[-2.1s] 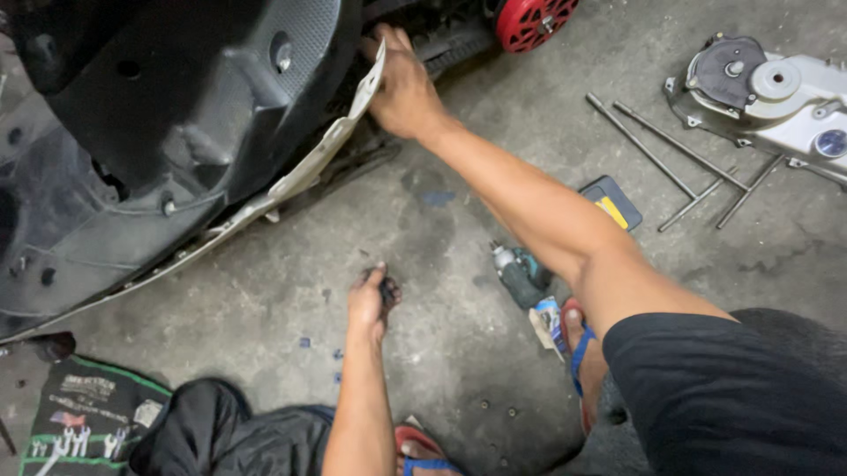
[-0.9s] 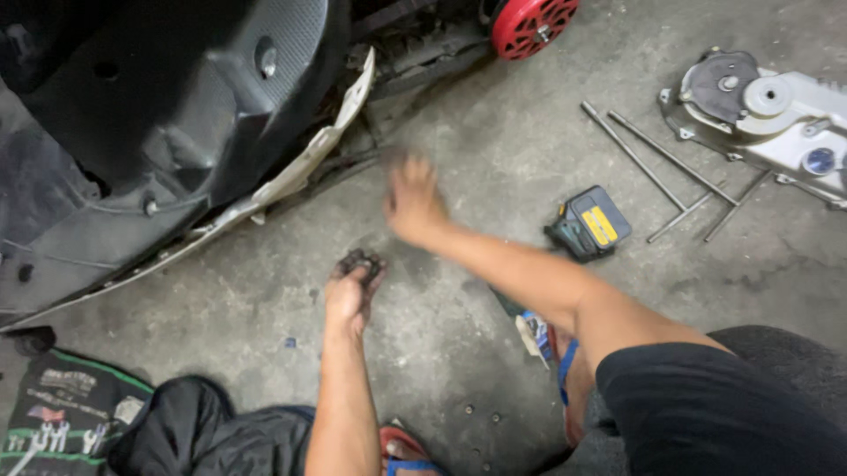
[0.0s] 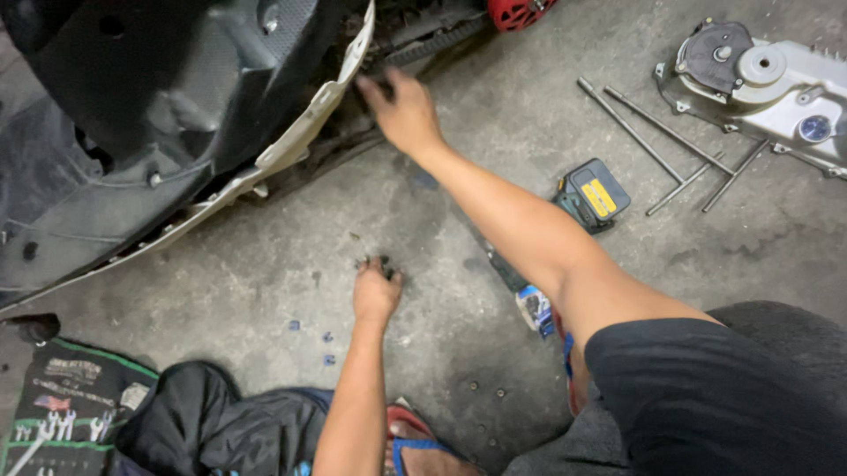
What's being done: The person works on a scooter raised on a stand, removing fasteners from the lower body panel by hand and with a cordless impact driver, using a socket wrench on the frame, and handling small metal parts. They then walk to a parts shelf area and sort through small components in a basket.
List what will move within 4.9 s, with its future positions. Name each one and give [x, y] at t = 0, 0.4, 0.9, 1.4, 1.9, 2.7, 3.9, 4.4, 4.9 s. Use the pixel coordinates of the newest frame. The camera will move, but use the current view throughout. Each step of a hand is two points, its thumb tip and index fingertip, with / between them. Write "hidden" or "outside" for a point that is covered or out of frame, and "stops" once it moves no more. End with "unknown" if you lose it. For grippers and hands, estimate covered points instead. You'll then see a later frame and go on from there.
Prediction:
white scooter side panel: [275, 159] [275, 159] [275, 159] [275, 159] [275, 159] [279, 165] [293, 160] [270, 190] [265, 167]
left hand: [400, 272]/[383, 258] [393, 264]/[378, 253] [393, 266]/[377, 254] [358, 265]/[336, 248] [372, 203]/[360, 201] [345, 78]/[305, 84] [312, 103]/[295, 102] [323, 142]/[306, 124] [384, 167]/[377, 174]
right hand: [360, 81]/[378, 79] [340, 74]/[337, 68] [345, 76]/[337, 82] [332, 101]/[328, 99] [339, 101]/[336, 102] [420, 65]/[418, 71] [370, 84]/[369, 72] [367, 86]/[370, 75] [487, 216]/[480, 206]

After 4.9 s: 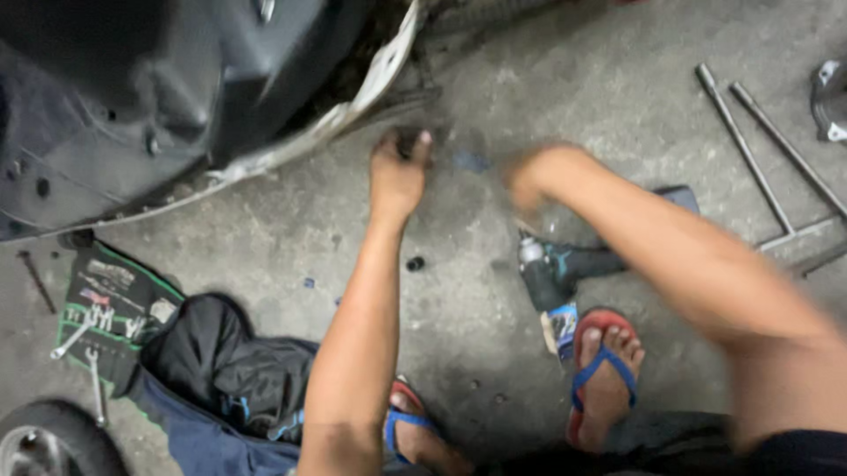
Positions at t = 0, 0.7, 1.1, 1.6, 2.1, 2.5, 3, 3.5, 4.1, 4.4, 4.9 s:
teal cordless impact driver: [593, 258] [543, 220] [507, 205] [510, 210] [526, 237] [507, 250] [503, 268] [504, 246] [444, 154] [441, 134] [435, 135]
black impact socket: [416, 264] [416, 264] hidden hidden hidden [437, 187] [442, 213] [446, 185] [389, 59] hidden hidden
left hand: [425, 138]/[416, 143] [477, 153]/[494, 154] [447, 144]/[461, 142] [449, 162]/[458, 145] [449, 215]/[431, 200] [424, 169]/[444, 160] [438, 203]/[439, 194] [413, 192]/[438, 175] [401, 81]/[416, 65] [400, 74]/[412, 59] [383, 58]/[410, 46]
right hand: [532, 214]/[527, 197] [524, 212]/[524, 183] [484, 210]/[498, 175] [484, 225]/[485, 190] [501, 246]/[508, 221] [481, 257]/[484, 234] [476, 264]/[481, 243] [478, 251]/[485, 229] [426, 149]/[446, 115] [419, 141]/[440, 99] [424, 132]/[451, 118]

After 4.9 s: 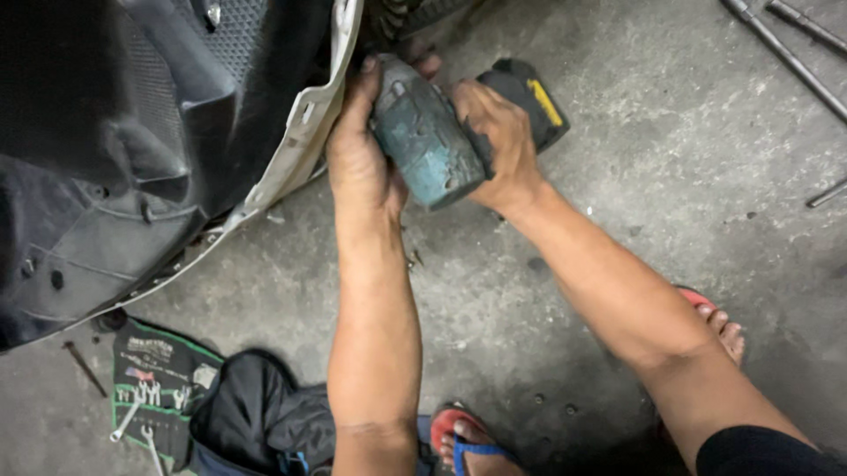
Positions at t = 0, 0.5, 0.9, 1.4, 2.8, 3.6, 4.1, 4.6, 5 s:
teal cordless impact driver: [442, 135] [442, 136] [480, 172] [661, 227] [673, 248] stops
black impact socket: hidden hidden [399, 80] [551, 202] hidden [572, 228] stops
white scooter side panel: [262, 192] [262, 192] [262, 192] [262, 192] [282, 189] [300, 189] [302, 193] [293, 190] [291, 190]
left hand: [367, 65]/[393, 47] [364, 56]/[392, 39] [338, 56]/[378, 18] [322, 43]/[352, 13] [517, 217]/[500, 192] [516, 220]/[502, 200] [515, 219]/[502, 204] [511, 223]/[500, 211] [509, 222]/[500, 213]
right hand: [427, 136]/[454, 114] [429, 140]/[443, 107] [471, 170]/[471, 120] [629, 247]/[605, 212] [356, 46]/outside [307, 78]/outside [316, 82]/outside [338, 85]/outside [320, 73]/outside

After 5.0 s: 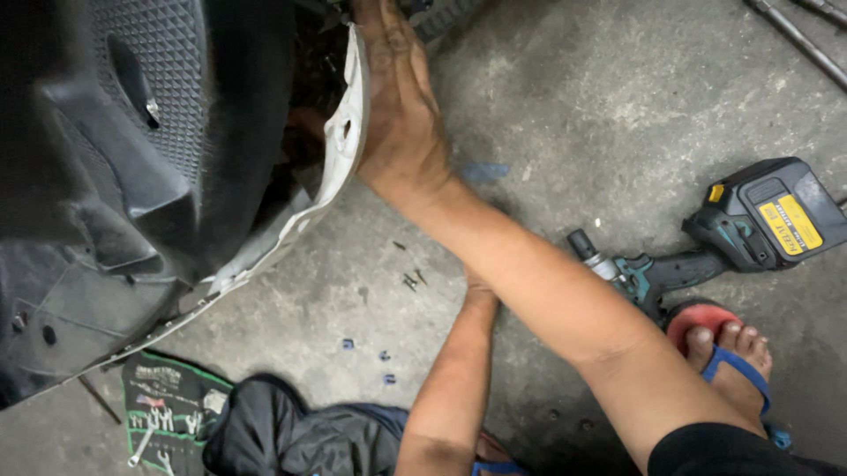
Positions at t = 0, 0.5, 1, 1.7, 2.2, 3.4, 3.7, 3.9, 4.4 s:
white scooter side panel: [278, 245] [278, 252] [264, 281] stops
small steel nut: hidden hidden hidden hidden hidden [427, 221] [446, 211] [458, 205] hidden
small dark metal collar: hidden hidden hidden [337, 139] [521, 200] [469, 204] [515, 187] [483, 192] [457, 169]
left hand: [513, 229]/[503, 220] [512, 224]/[503, 217] [505, 231]/[493, 223] [505, 235]/[490, 218] [489, 207]/[481, 203] [408, 212]/[425, 196] [447, 204]/[451, 180] [446, 212]/[442, 184] [416, 206]/[420, 195]
right hand: [301, 106]/[370, 5] [329, 97]/[353, 81] [371, 106]/[342, 118] [359, 109]/[339, 121] [524, 190]/[513, 182] [472, 222]/[481, 200] [518, 198]/[515, 177] [489, 200]/[480, 193] [455, 184]/[454, 167]

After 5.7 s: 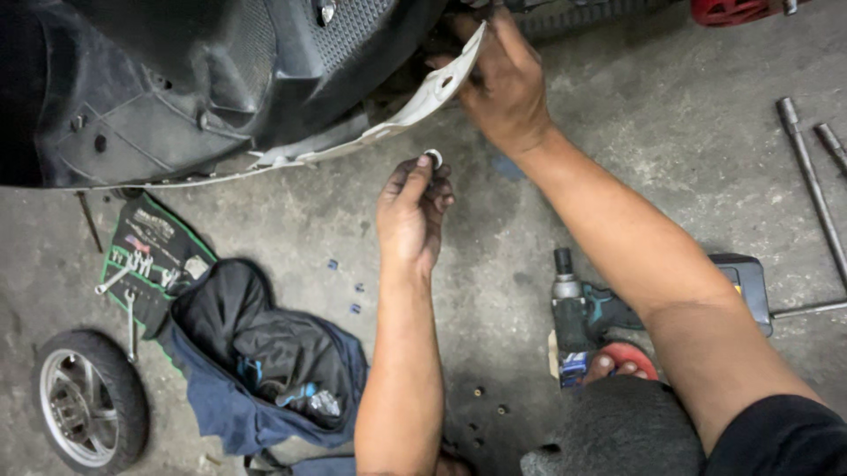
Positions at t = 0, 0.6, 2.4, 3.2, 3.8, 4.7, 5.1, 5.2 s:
silver metal washer: [431, 159] [421, 160] [436, 107] hidden hidden hidden hidden hidden
left hand: [423, 161]/[432, 161] [411, 163]/[420, 163] [419, 118]/[429, 114] [435, 77]/[436, 73] [436, 76]/[438, 62] [427, 50]/[427, 42] stops

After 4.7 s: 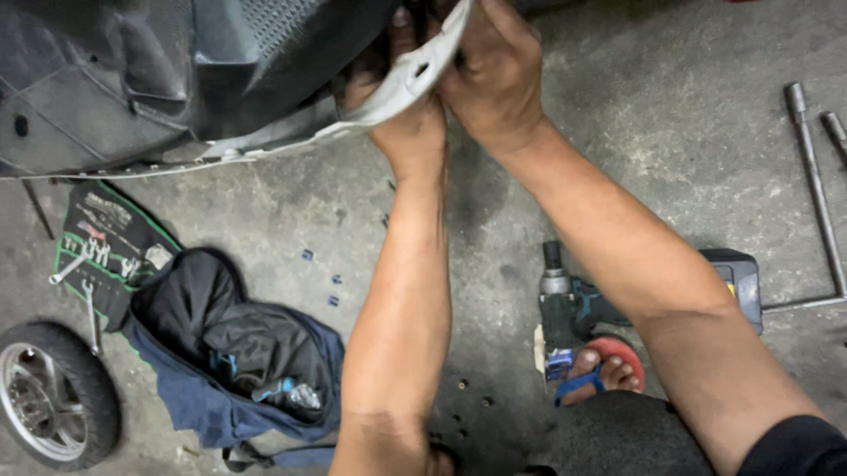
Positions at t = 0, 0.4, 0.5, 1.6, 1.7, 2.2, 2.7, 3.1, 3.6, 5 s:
white scooter side panel: [318, 135] [315, 136] [308, 136] [287, 124] [287, 124] [287, 124] [287, 124] [287, 124] [286, 127] [296, 130]
left hand: [405, 19]/[405, 9] [404, 17]/[396, 11] [406, 15]/[402, 9] [424, 125]/[429, 116] [427, 129]/[427, 114] [428, 82]/[395, 55] [420, 32]/[407, 13] [414, 9]/[402, 0] [422, 4]/[410, 7] [428, 6]/outside
right hand: [429, 19]/[434, 3] [431, 15]/[443, 2] [433, 7]/outside outside outside outside outside outside outside outside

